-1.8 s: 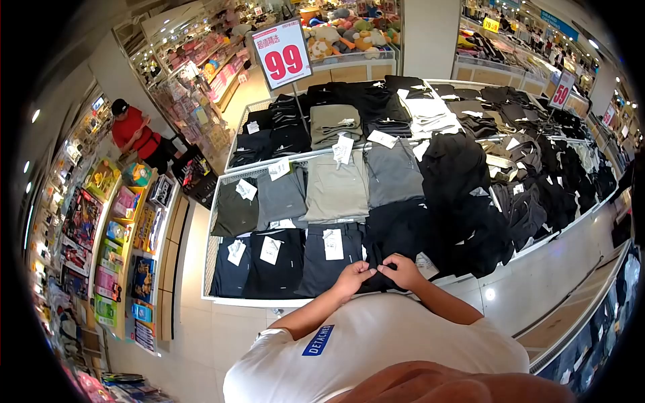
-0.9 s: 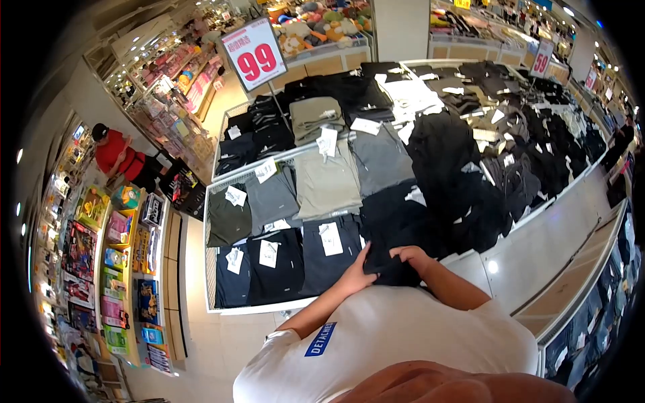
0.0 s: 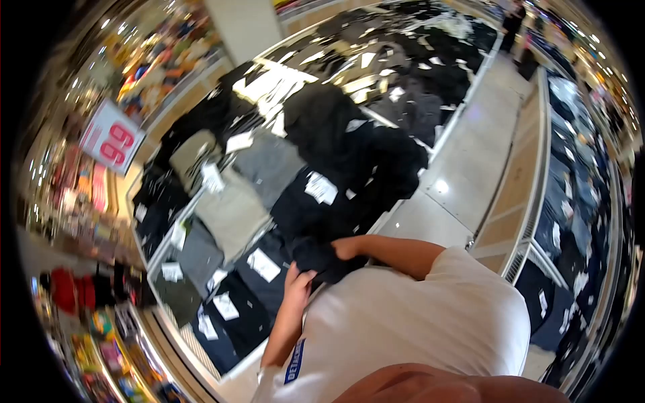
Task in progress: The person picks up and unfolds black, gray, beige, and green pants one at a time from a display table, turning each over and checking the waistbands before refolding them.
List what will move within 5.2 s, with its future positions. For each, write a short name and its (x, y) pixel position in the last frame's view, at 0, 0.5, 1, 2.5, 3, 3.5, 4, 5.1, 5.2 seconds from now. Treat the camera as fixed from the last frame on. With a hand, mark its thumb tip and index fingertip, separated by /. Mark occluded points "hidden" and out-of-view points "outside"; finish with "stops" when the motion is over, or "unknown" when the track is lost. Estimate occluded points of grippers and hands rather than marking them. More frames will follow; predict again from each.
black pants: (314, 230) (316, 217) (328, 209) (326, 180) stops
light gray pants: (268, 164) (268, 164) (268, 164) (268, 164) (268, 161) (269, 161) (268, 160) (310, 169) (327, 185)
left hand: (313, 274)/(311, 253) (303, 244)/(314, 237) (319, 238)/(317, 219) (270, 193)/(262, 197) (265, 185)/(262, 188) (271, 196)/(267, 198) (272, 192)/(267, 195) (362, 187)/(350, 176) (369, 203)/(361, 194)
right hand: (331, 258)/(321, 253) (338, 248)/(324, 242) (347, 230)/(330, 223) (418, 200)/(413, 198) (415, 193)/(412, 193) (430, 209)/(427, 208) (446, 217)/(443, 217) (400, 161)/(394, 159) (380, 164)/(372, 155)

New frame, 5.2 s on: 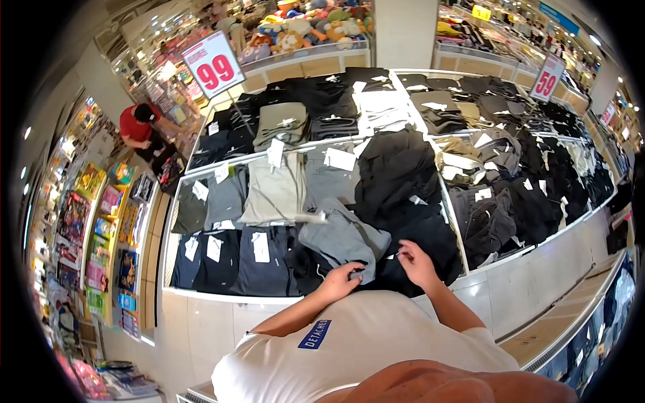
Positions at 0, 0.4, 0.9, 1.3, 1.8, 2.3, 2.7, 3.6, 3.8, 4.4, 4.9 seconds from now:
light gray pants: (345, 237) (332, 243) (324, 240) (260, 237) (260, 247) (260, 240) (274, 242) (313, 245) (307, 250) (298, 264) (257, 271)
left hand: (361, 280)/(363, 267) (341, 289)/(341, 282) (309, 264)/(316, 259) (246, 244)/(261, 235) (234, 254)/(246, 253) (240, 258)/(245, 258) (259, 267)/(268, 256) (258, 270)/(261, 260) (257, 277)/(263, 258) (256, 271)/(256, 256) (229, 272)/(229, 266)
right hand: (401, 256)/(402, 243) (331, 266)/(332, 242) (321, 237)/(329, 233) (252, 276)/(251, 269) (237, 273)/(240, 244) (249, 259)/(251, 251) (280, 251)/(278, 252) (367, 236)/(361, 217) (362, 240)/(360, 221) (329, 252)/(324, 258) (271, 251)/(269, 244)

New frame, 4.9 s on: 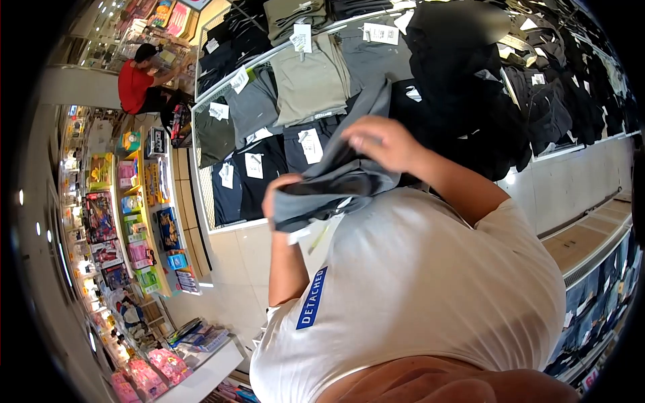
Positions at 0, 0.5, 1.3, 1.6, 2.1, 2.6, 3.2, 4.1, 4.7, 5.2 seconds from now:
light gray pants: (338, 176) (273, 221) (259, 237) (268, 189) (310, 154) (380, 142) (362, 144) (342, 147) (341, 142) (340, 139)
left hand: (298, 189)/(294, 180) (184, 263)/(185, 267) (176, 287)/(175, 279) (175, 257)/(176, 258) (176, 185)/(178, 182) (344, 163)/(359, 132) (352, 166)/(347, 142) (333, 176)/(332, 155) (324, 178)/(323, 157) (321, 181)/(332, 153)
right hand: (354, 144)/(347, 136) (342, 157)/(323, 124) (288, 180)/(286, 185) (400, 79)/(398, 69) (518, 111)/(520, 106) (446, 122)/(439, 101) (381, 149)/(379, 112) (345, 145)/(342, 125) (337, 157)/(334, 145) (342, 153)/(340, 145)

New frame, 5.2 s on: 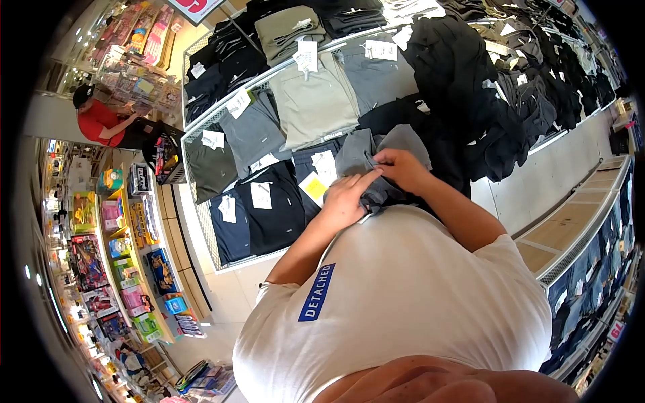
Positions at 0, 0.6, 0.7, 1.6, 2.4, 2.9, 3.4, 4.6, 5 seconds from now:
light gray pants: (378, 156) (377, 164) (379, 163) (391, 167) (435, 165) (429, 155) (412, 18) (382, 56) (382, 56)
charcoal gray pants: (317, 173) (317, 173) (317, 173) (317, 173) (317, 173) (317, 173) (317, 173) (338, 183) (339, 179)
left hand: (363, 202)/(378, 171) (370, 201)/(363, 188) (377, 197)/(367, 183) (424, 189)/(413, 167) (454, 205)/(455, 184) (502, 215)/(515, 202) (390, 221)/(391, 211) (338, 169)/(323, 149) (331, 196)/(326, 185)
right hand: (379, 170)/(374, 163) (415, 162)/(410, 142) (415, 163)/(407, 143) (438, 191)/(424, 170) (488, 173)/(476, 162) (448, 160)/(439, 141) (421, 12)/(424, 20) (456, 236)/(454, 232) (472, 265)/(471, 262)

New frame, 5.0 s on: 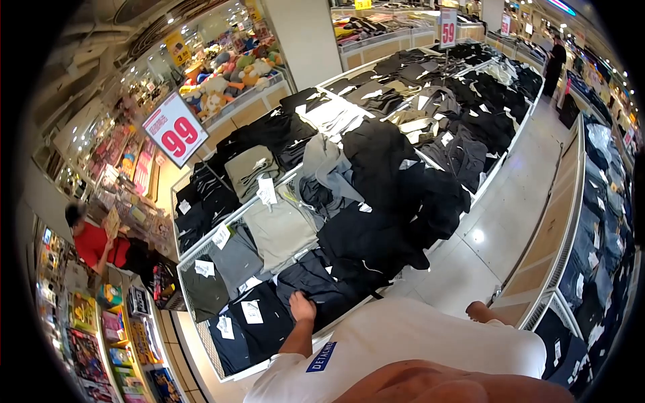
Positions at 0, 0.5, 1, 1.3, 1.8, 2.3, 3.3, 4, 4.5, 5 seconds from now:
charcoal gray pants: (314, 287) (314, 288) (308, 296) (310, 303) (292, 323) (226, 363) (258, 325) (279, 329) (262, 328) (275, 327)
left hand: (309, 301)/(303, 293) (307, 311)/(299, 297) (296, 322)/(282, 323) (304, 333)/(291, 333) (279, 346)/(260, 339) (204, 376)/(181, 368) (209, 358)/(204, 349) (237, 349)/(234, 342) (269, 342)/(267, 333) (272, 335)/(272, 325)
right hand: (470, 318)/(468, 316) (465, 315)/(465, 313) (476, 316)/(475, 316) (472, 313)/(471, 312) (459, 303)/(458, 306) (342, 313)/(335, 301) (327, 292)/(326, 282) (335, 323)/(336, 316) (272, 321)/(276, 324) (278, 327)/(280, 328)

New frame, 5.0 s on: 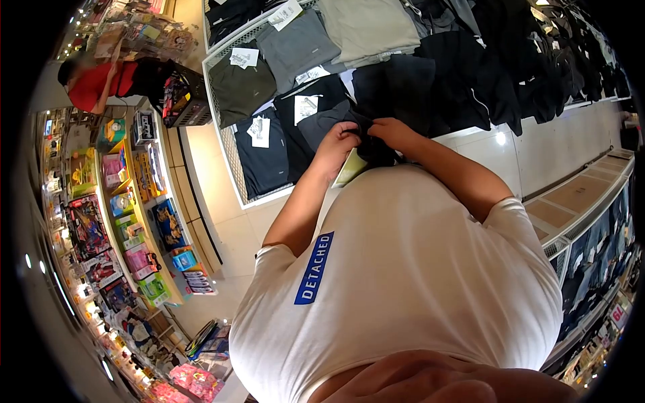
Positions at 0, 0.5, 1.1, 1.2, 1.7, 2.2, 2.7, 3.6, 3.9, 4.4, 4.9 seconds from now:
charcoal gray pants: (361, 131) (362, 118) (375, 109) (372, 113) (376, 114) (381, 117) (395, 111) (398, 112) (401, 112) (402, 109) (395, 112)
left hand: (358, 141)/(357, 127) (329, 133)/(326, 108) (339, 132)/(339, 125) (329, 125)/(329, 119) (344, 124)/(344, 114) (358, 159)/(355, 148) (415, 133)/(402, 120) (421, 126)/(410, 122) (408, 112)/(397, 107) (417, 106)/(412, 105) (415, 113)/(405, 111)
right hand: (369, 131)/(365, 133) (398, 125)/(380, 112) (422, 88)/(414, 74) (423, 95)/(413, 82) (416, 119)/(409, 109) (418, 72)/(412, 61) (429, 93)/(419, 85) (421, 101)/(419, 94) (426, 102)/(423, 99) (442, 118)/(438, 116) (439, 114)/(436, 115)

